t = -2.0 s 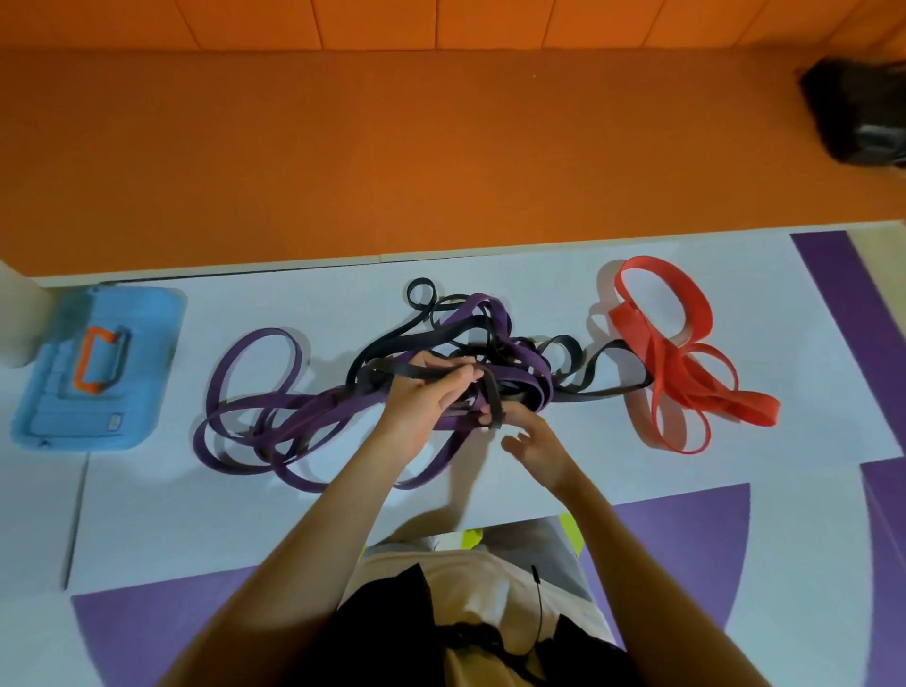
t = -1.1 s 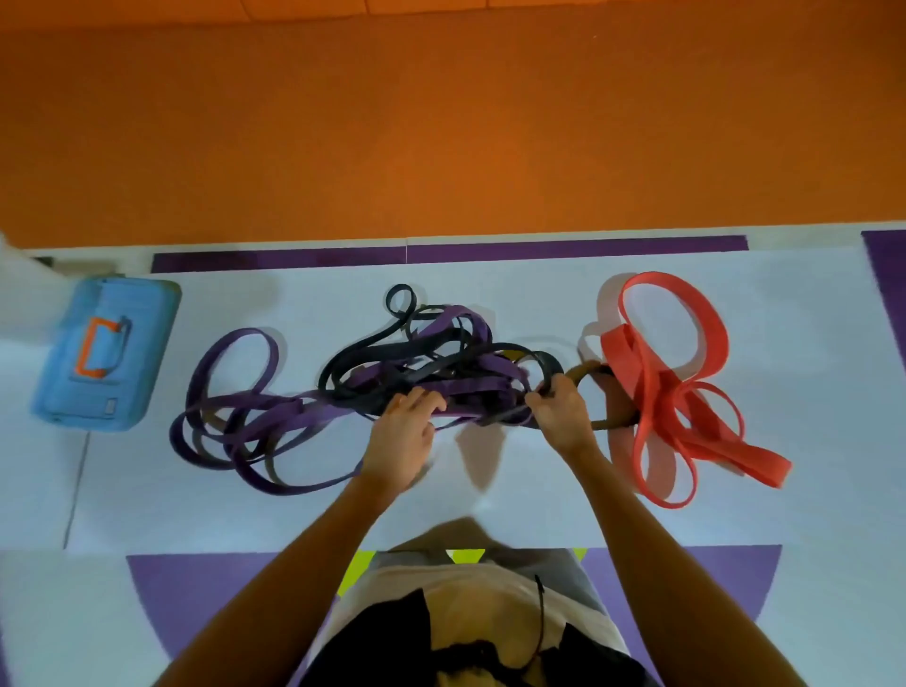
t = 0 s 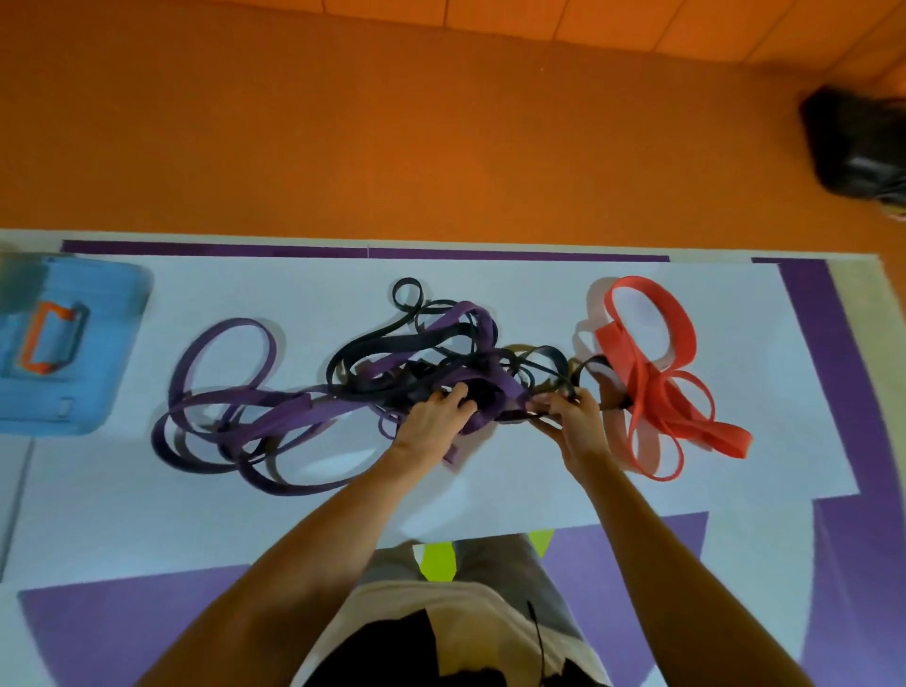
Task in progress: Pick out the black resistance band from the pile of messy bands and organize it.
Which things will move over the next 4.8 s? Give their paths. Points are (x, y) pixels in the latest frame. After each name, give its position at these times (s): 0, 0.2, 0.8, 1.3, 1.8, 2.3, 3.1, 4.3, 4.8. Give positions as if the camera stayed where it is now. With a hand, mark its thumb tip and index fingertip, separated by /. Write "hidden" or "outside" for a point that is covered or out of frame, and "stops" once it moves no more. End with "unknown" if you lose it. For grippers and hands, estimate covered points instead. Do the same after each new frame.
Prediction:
black resistance bands: (467, 361) (457, 363) (440, 364) (460, 363) (479, 344) (483, 339) (475, 347) (491, 345) (500, 336)
purple resistance bands: (323, 405) (309, 409) (286, 416) (296, 407) (328, 404) (309, 410) (281, 426) (268, 427) (250, 415)
left hand: (448, 422)/(465, 403) (408, 427)/(427, 413) (272, 440)/(296, 413) (366, 442)/(398, 391) (429, 432)/(432, 402) (371, 456)/(387, 456) (413, 446)/(361, 392) (254, 483)/(264, 447) (240, 440)/(226, 419)
right hand: (544, 405)/(543, 404) (543, 398)/(545, 398) (526, 383)/(522, 362) (498, 419)/(512, 350) (538, 374)/(543, 358) (533, 347)/(547, 336) (495, 356)/(506, 350) (529, 314)/(538, 308) unknown

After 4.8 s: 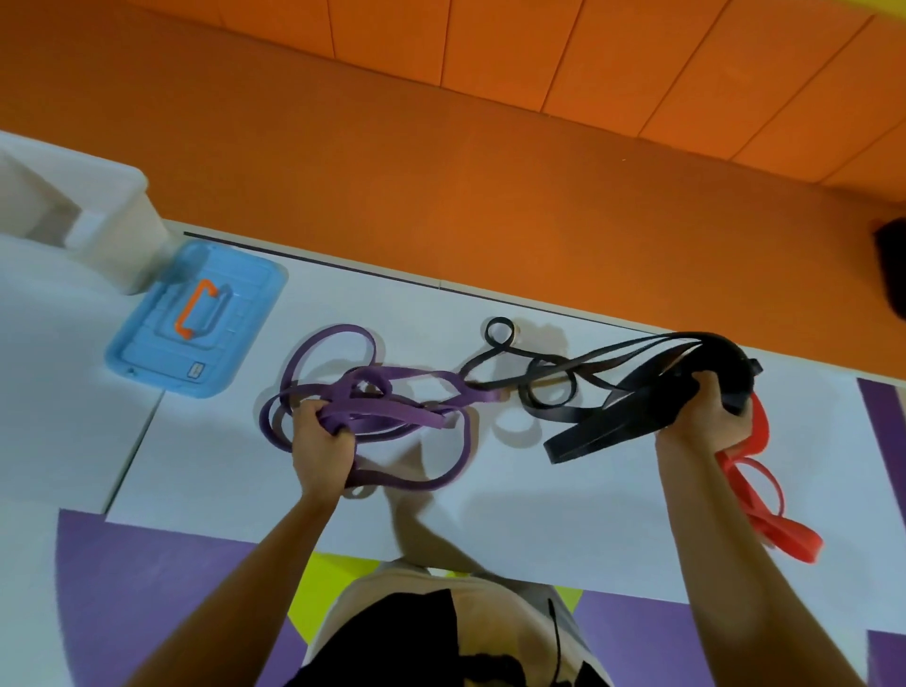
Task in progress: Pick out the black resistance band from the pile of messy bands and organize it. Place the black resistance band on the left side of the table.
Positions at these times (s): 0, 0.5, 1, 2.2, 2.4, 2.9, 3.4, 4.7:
black resistance bands: (609, 384) (609, 379) (575, 412) (615, 392) (583, 395) (248, 539) outside outside
purple resistance bands: (368, 408) (374, 416) (407, 432) (407, 432) (407, 432) (407, 432) (407, 432) hidden
left hand: (343, 430)/(337, 408) (422, 433)/(379, 370) (519, 362)/(492, 339) (548, 377)/(544, 377) (506, 390)/(504, 393) (137, 570)/(135, 591) outside outside

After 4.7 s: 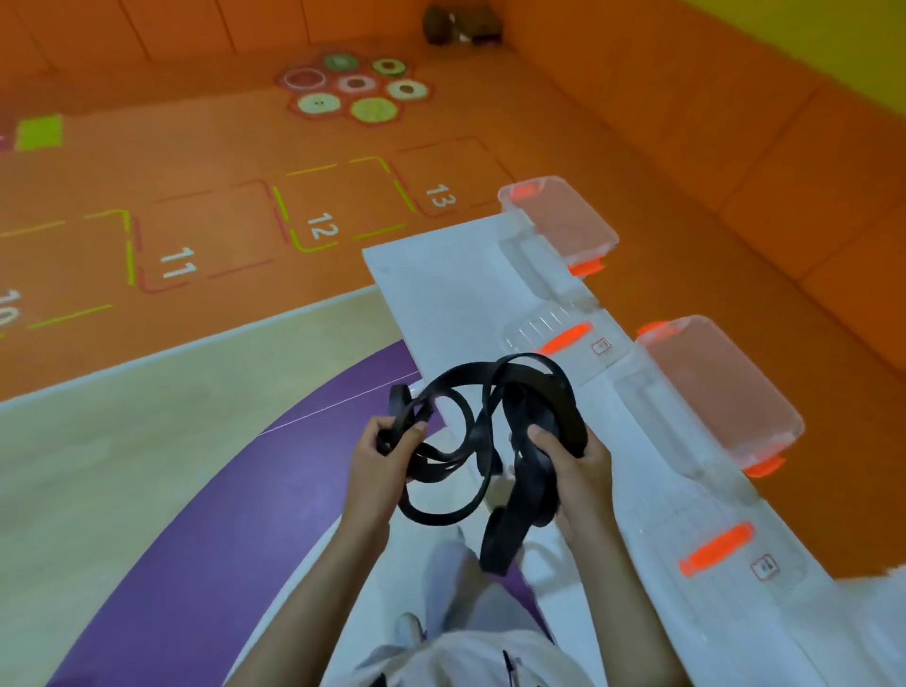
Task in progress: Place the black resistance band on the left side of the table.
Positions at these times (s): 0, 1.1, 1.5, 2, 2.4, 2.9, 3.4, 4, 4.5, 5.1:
black resistance bands: (493, 442) (473, 271) (459, 294) (460, 292) (459, 292) (466, 300) (466, 302) (464, 286) stops
left hand: (418, 425)/(412, 430) (442, 215)/(433, 214) (429, 262)/(435, 248) (462, 267)/(463, 258) (452, 227)/(452, 228) (467, 272)/(470, 259) (464, 272)/(473, 256) (459, 288)/(480, 275) (499, 410)/(527, 411) outside
right hand: (529, 432)/(536, 423) (485, 251)/(494, 253) (454, 278)/(466, 290) (465, 283)/(486, 295) (478, 291)/(500, 293) (491, 319)/(502, 324) (496, 330)/(520, 333) (499, 326)/(526, 331) (531, 472)/(546, 477) outside

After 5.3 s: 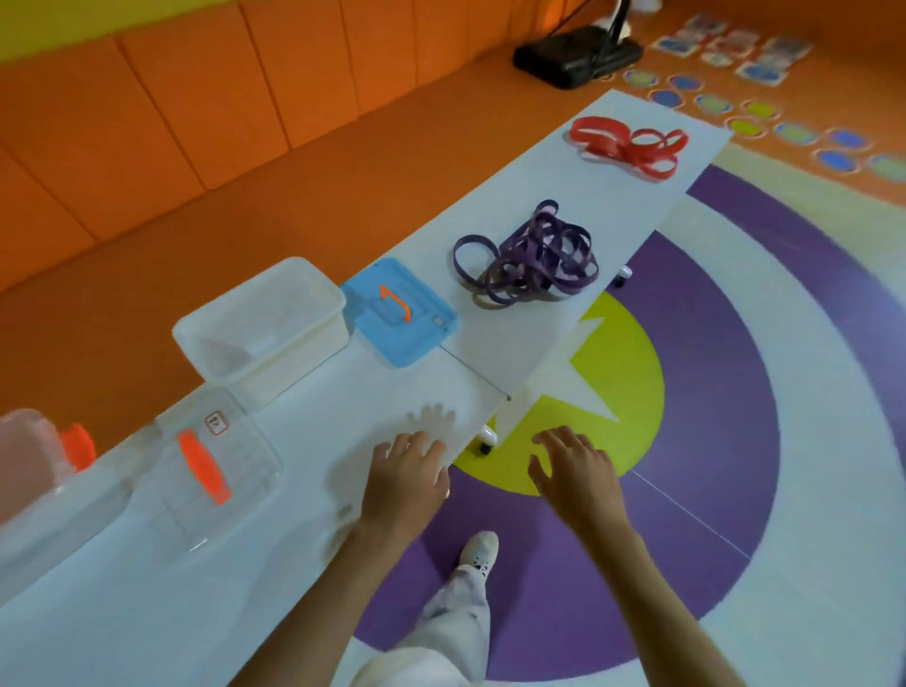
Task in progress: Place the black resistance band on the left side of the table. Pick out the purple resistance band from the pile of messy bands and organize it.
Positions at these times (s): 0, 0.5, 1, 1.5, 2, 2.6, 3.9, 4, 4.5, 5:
purple resistance bands: (535, 258) (535, 258) (535, 258) (536, 259) (539, 262) (559, 235) (327, 534) (282, 559) (96, 649) (105, 671)
left hand: (432, 487)/(431, 472) (535, 317)/(529, 311) (550, 264)/(519, 246) (542, 272)/(492, 253) (542, 265)/(513, 250) (570, 232)/(529, 232) (329, 589)/(257, 634) (267, 617)/(183, 666) outside outside
right hand: (532, 455)/(533, 436) (612, 314)/(610, 308) (615, 247)/(608, 238) (564, 237)/(549, 207) (555, 239)/(541, 223) (559, 187)/(547, 192) (286, 470)/(260, 475) (235, 490)/(206, 492) (58, 578)/(19, 568) (73, 645)/(69, 587)

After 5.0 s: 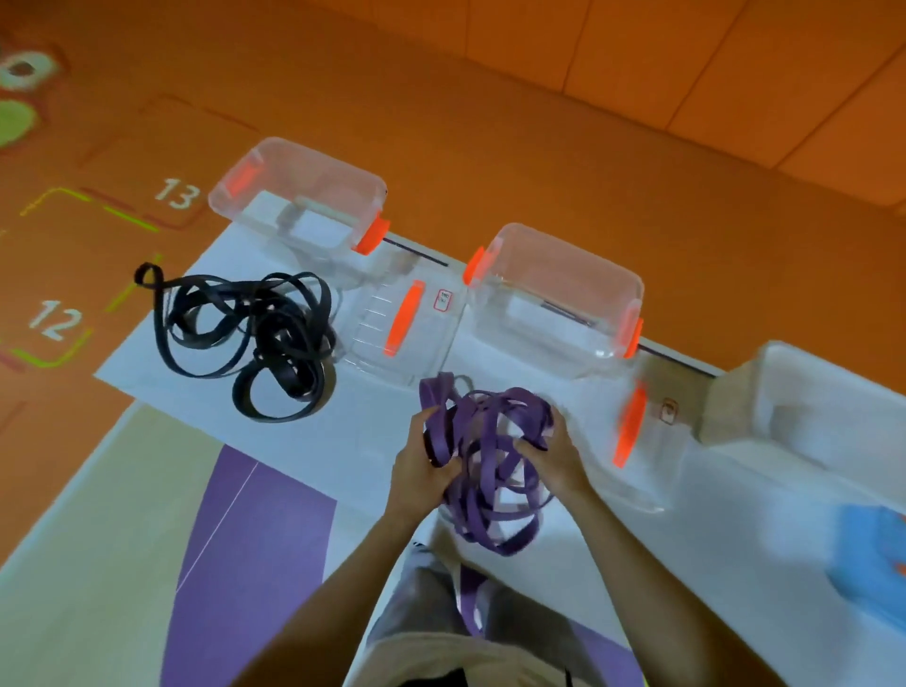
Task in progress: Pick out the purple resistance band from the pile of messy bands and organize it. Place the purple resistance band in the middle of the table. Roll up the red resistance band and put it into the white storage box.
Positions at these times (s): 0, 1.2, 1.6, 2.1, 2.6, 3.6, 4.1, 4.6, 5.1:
left hand: (462, 457)/(445, 417) (625, 560)/(641, 534) outside outside outside outside outside outside outside
right hand: (515, 445)/(539, 406) (711, 636)/(721, 611) outside outside outside outside outside outside outside

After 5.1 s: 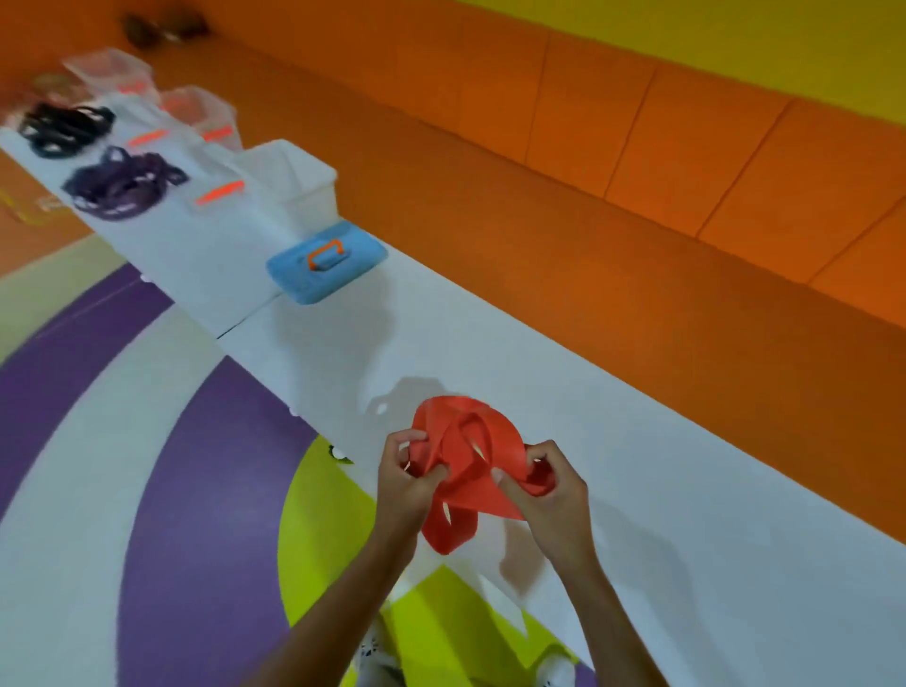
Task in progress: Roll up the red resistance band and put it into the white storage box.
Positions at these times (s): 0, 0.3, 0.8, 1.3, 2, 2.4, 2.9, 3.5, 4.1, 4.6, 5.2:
red resistance band: (470, 460) (344, 422) (221, 336) (196, 267) (230, 249) (228, 260) (224, 257) (230, 252) (192, 223) (187, 219) (175, 217)
left hand: (448, 474)/(429, 439) (280, 424)/(263, 398) (141, 313)/(118, 277) (112, 227)/(105, 198) (159, 198)/(168, 174) (181, 195)/(181, 192) (160, 193)/(171, 176) (171, 212)/(202, 185) (173, 154)/(177, 151) (162, 138)/(179, 116) (136, 114)/(146, 108)
right hand: (494, 479)/(524, 477) (326, 425)/(351, 421) (182, 310)/(197, 302) (144, 219)/(163, 218) (171, 195)/(181, 192) (193, 202)/(203, 204) (182, 186)/(187, 190) (146, 161)/(166, 169) (161, 126)/(185, 129) (175, 124)/(184, 117) (161, 127)/(162, 131)

